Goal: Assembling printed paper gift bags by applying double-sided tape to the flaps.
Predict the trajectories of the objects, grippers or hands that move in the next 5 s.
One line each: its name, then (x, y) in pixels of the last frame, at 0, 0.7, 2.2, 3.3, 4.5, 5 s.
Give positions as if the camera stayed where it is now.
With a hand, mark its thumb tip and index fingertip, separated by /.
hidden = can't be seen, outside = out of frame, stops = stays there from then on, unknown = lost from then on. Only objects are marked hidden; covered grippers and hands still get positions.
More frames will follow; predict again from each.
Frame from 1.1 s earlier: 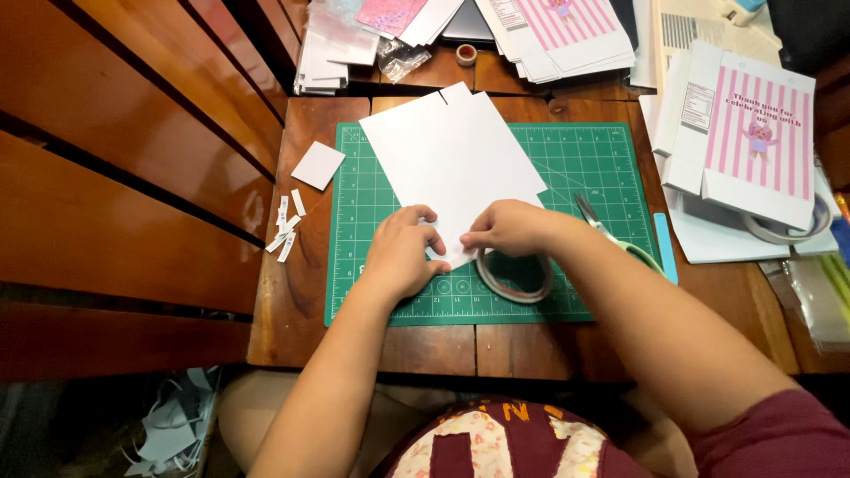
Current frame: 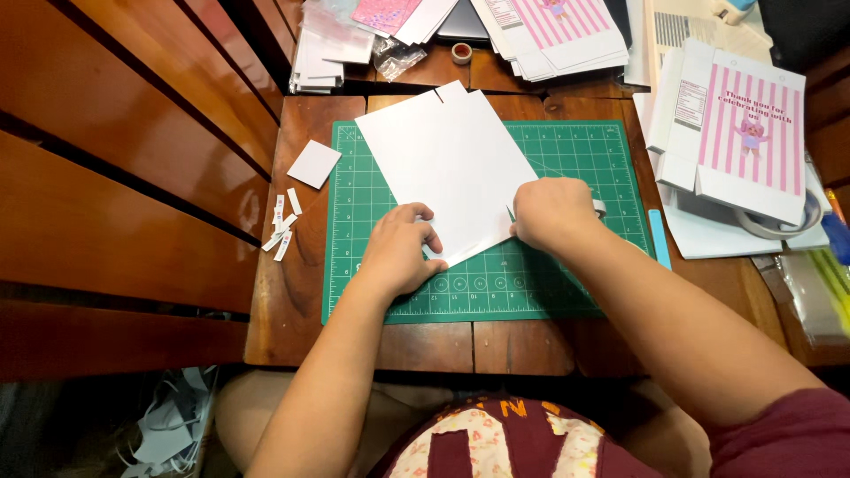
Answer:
roll of double-sided tape: (594, 208) (594, 209) (600, 208) hidden (514, 201) (513, 202)
scissors with pale green handles: (620, 238) (620, 238) hidden hidden (602, 267) (554, 283)
left hand: (442, 270)/(436, 255) (442, 270)/(436, 256) (509, 237)/(485, 219) (453, 277)/(445, 228) (506, 228)/(491, 219) (505, 227)/(493, 216)
right hand: (522, 221)/(534, 218) (520, 223)/(532, 213) (529, 213)/(538, 210) (526, 211)/(517, 210) (602, 310)/(608, 266) (544, 320)/(556, 286)

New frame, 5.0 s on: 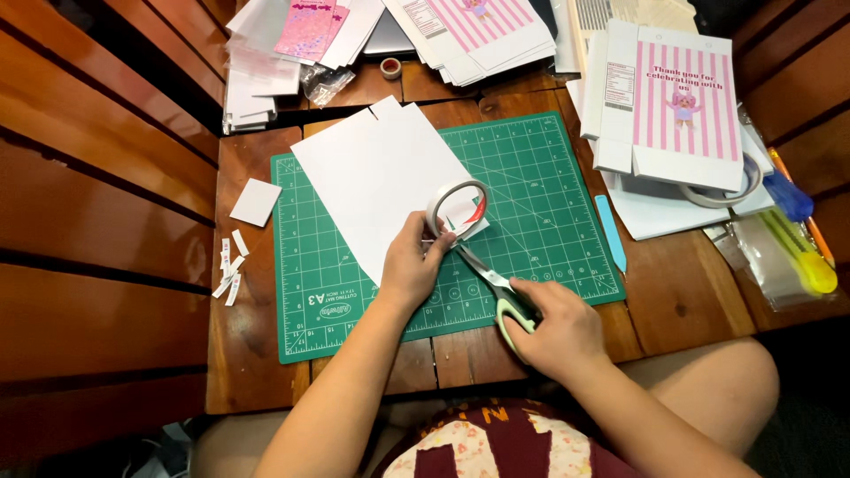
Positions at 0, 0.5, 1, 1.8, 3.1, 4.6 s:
white paper bag template with printed front: (382, 183) (382, 183) (382, 183) (382, 183) (395, 189) (673, 104)
roll of double-sided tape: (457, 210) (458, 209) (460, 209) (352, 201) (352, 201) (349, 208)
scissors with pale green handles: (498, 288) (490, 283) (490, 280) (548, 238) stops
left hand: (452, 235)/(440, 227) (453, 235)/(441, 226) (454, 234)/(442, 228) (344, 220)/(341, 217) (345, 222)/(342, 218) (356, 234)/(350, 232)
right hand: (506, 322)/(512, 286) (498, 310)/(504, 279) (501, 307)/(503, 279) (469, 267)/(462, 245) (461, 178)/(487, 168) (450, 81)/(460, 41)

